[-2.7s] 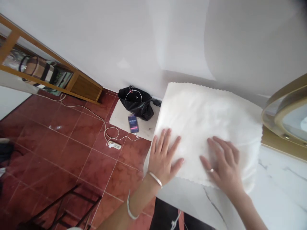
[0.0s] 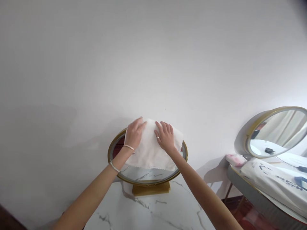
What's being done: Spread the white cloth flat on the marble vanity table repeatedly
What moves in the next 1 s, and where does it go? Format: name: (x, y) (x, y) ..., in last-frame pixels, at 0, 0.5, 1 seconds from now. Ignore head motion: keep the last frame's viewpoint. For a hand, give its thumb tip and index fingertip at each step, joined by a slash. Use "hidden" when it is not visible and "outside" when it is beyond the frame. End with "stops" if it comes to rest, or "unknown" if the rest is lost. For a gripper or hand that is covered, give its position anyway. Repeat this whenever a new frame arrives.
white cloth with scalloped edges: (153, 146) (162, 149) (135, 148)
left hand: (144, 128)/(147, 121) (167, 128)/(172, 127) (121, 133)/(126, 128)
right hand: (156, 131)/(156, 123) (181, 144)/(184, 135) (135, 134)/(131, 125)

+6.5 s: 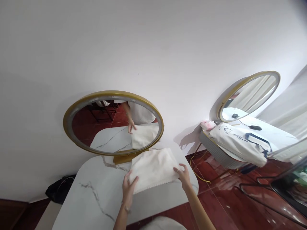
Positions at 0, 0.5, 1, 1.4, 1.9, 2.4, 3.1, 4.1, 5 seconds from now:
white cloth with scalloped edges: (154, 169) (149, 192) (151, 195) (152, 195) (152, 195) (153, 193) (152, 195) (144, 198) (178, 184)
left hand: (139, 175)/(132, 172) (129, 213)/(125, 205) (127, 217)/(126, 210) (130, 225)/(128, 213) outside/(130, 216) outside/(127, 222) outside (98, 195)/(102, 191) (133, 202)/(133, 200)
right hand: (174, 169)/(178, 166) (172, 204)/(176, 208) (178, 205)/(182, 213) (181, 207)/(184, 210) (183, 206)/(186, 208) (184, 206)/(186, 207) (185, 208)/(187, 207) (205, 184)/(206, 178) (237, 201)/(232, 197)

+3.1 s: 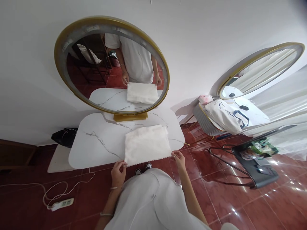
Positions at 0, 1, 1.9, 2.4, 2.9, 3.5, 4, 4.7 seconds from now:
white cloth with scalloped edges: (147, 144) (148, 137) (176, 132) (177, 147) (164, 139) (161, 134) (160, 125) (160, 125)
left hand: (125, 165)/(126, 165) (109, 131)/(111, 130) (138, 140)/(138, 140) (148, 137)/(144, 138) (145, 121)/(145, 122) (155, 121)/(153, 116) unknown
right hand: (171, 153)/(172, 153) (199, 131)/(200, 128) (216, 144)/(213, 142) (203, 135)/(202, 135) (175, 119)/(176, 119) (161, 125)/(162, 118) (158, 115)/(159, 109) (162, 110)/(164, 106)

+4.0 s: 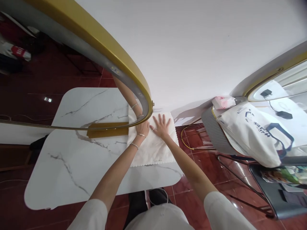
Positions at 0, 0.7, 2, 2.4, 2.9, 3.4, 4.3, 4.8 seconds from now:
white cloth with scalloped edges: (152, 141) (153, 139) (152, 158) (149, 158) (146, 159) (114, 165) (107, 169) (123, 165)
right hand: (151, 126)/(153, 117) (157, 119)/(160, 113) (159, 164)/(164, 153) (159, 162)/(163, 152) (151, 168)/(152, 155) (116, 184)/(114, 168) (115, 154)/(116, 143) (130, 145)/(138, 135)

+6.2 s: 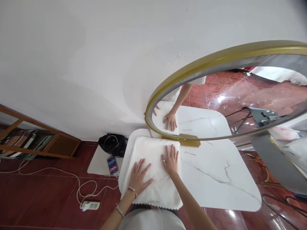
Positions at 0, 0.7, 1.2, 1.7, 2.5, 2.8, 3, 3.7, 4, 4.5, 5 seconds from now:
white cloth with scalloped edges: (154, 171) (150, 153) (149, 162) (152, 149) (144, 169) (164, 175) (179, 180) (189, 183) (220, 203) (269, 102) (248, 98)
left hand: (152, 177)/(151, 164) (147, 135)/(145, 129) (149, 148)/(148, 138) (149, 136)/(149, 131) (136, 180)/(135, 167) (156, 186)/(154, 173) (171, 189)/(169, 175) (179, 169)/(186, 164) (229, 220)/(248, 223) (253, 37)/(263, 2) (268, 68)/(301, 40)
right hand: (164, 155)/(167, 146) (152, 133)/(157, 129) (152, 146)/(155, 137) (154, 135)/(156, 129) (136, 196)/(140, 175) (158, 203)/(160, 182) (175, 202)/(176, 184) (182, 205)/(180, 189) (189, 193)/(194, 183) outside (274, 83)/outside

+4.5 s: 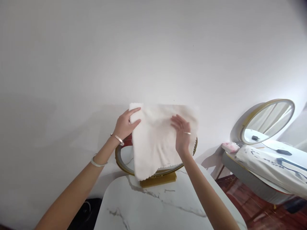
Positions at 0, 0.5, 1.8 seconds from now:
left hand: (141, 120)/(142, 111) (161, 123)/(165, 115) (145, 124)/(146, 116)
right hand: (177, 129)/(174, 117) (171, 127)/(177, 118) (157, 128)/(161, 117)

